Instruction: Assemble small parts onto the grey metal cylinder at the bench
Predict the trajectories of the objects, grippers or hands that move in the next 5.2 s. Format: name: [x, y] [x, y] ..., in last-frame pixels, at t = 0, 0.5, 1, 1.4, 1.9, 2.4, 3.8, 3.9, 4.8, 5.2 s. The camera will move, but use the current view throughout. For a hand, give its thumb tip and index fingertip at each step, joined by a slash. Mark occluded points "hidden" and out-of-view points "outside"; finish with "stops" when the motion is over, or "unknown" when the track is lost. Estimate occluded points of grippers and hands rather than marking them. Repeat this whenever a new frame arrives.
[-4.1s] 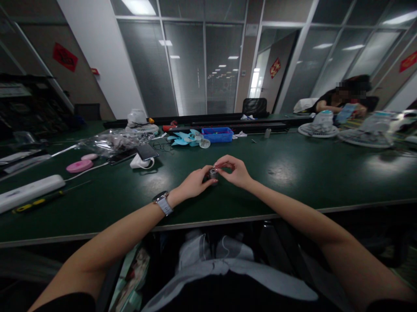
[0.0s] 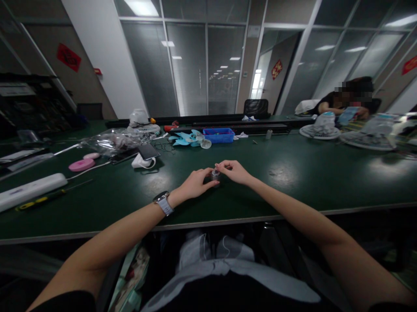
right hand: [216, 167]/[216, 173] [217, 168]/[214, 172] [213, 172]/[215, 173] [214, 171]/[216, 172] [227, 181]/[223, 178] [221, 169]/[217, 168] [213, 171]/[217, 173] [213, 172]/[214, 172] [214, 172]/[218, 173] [222, 169]/[222, 168]

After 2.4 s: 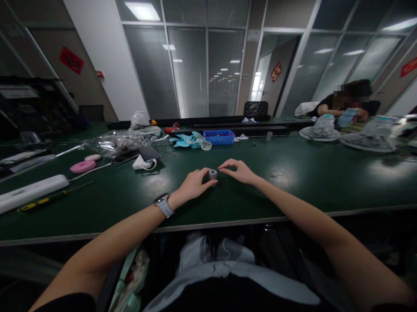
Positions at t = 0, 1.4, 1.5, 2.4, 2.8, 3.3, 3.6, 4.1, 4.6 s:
right hand: [221, 171]/[218, 169] [213, 173]/[217, 174] [214, 174]/[214, 173] [215, 173]/[219, 175] [222, 170]/[222, 170] [228, 187]/[223, 180] [222, 172]/[219, 170] [216, 171]/[213, 171] [214, 173]/[215, 174]

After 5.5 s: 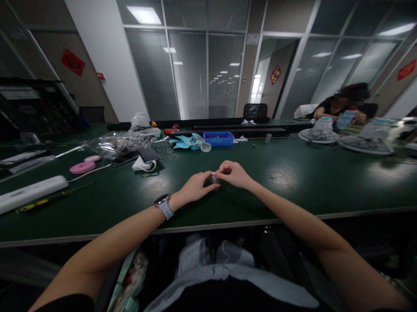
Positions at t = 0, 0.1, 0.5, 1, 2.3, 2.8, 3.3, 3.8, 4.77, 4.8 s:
right hand: [214, 174]/[217, 176] [214, 175]/[216, 176] [215, 175]/[213, 176] [225, 176]/[222, 177] [240, 187]/[238, 185] [219, 179]/[220, 178] [218, 173]/[213, 167] [217, 166]/[215, 159] [213, 174]/[213, 171] [212, 174]/[213, 170]

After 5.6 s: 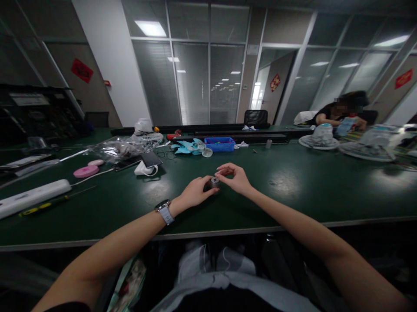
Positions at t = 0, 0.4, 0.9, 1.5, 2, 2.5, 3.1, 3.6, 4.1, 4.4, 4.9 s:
left hand: [218, 190]/[217, 182] [218, 190]/[215, 181] [218, 190]/[215, 181] [218, 190]/[216, 182] [219, 190]/[217, 182] [217, 188]/[215, 170] [217, 182]/[216, 175] [216, 179]/[213, 173] [206, 186]/[205, 177] [207, 189]/[207, 176] [215, 180]/[213, 171]
right hand: [217, 177]/[218, 170] [226, 185]/[222, 177] [226, 193]/[222, 185] [221, 176]/[222, 165] [217, 179]/[215, 170] [221, 186]/[217, 172] [216, 195]/[214, 184] [215, 197]/[214, 186] [219, 192]/[218, 182] [219, 192]/[217, 182] [216, 196]/[211, 187]

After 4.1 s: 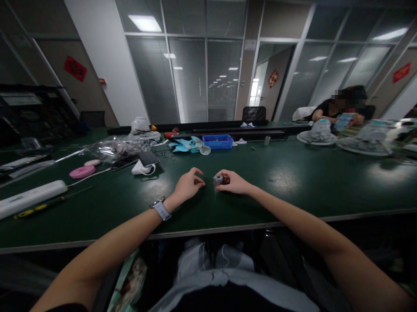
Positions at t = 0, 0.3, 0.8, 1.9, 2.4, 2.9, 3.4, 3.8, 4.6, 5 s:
left hand: [204, 184]/[203, 175] [205, 187]/[205, 174] [212, 178]/[210, 169] [214, 179]/[216, 172] [216, 180]/[212, 171] [208, 173]/[203, 166] [204, 185]/[205, 176] [205, 174]/[204, 167] [215, 178]/[212, 170] [217, 180]/[214, 169]
right hand: [217, 189]/[215, 179] [217, 190]/[215, 180] [213, 193]/[209, 185] [213, 194]/[209, 184] [213, 193]/[210, 187] [214, 194]/[208, 182] [213, 193]/[207, 181] [214, 193]/[208, 181] [213, 194]/[210, 186] [214, 194]/[210, 185]

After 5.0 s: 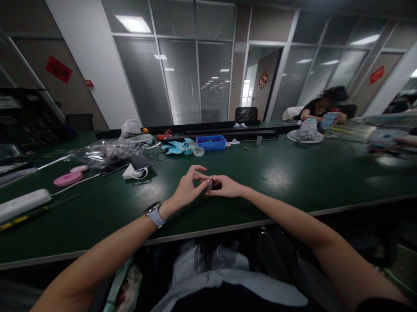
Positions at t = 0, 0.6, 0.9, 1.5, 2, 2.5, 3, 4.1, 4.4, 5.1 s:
left hand: [209, 181]/[206, 171] [211, 180]/[205, 170] [211, 180]/[204, 170] [200, 184]/[198, 177] [199, 183]/[200, 175] [207, 179]/[202, 169] [209, 180]/[204, 170] [208, 182]/[204, 171] [208, 182]/[203, 171] [197, 184]/[196, 179]

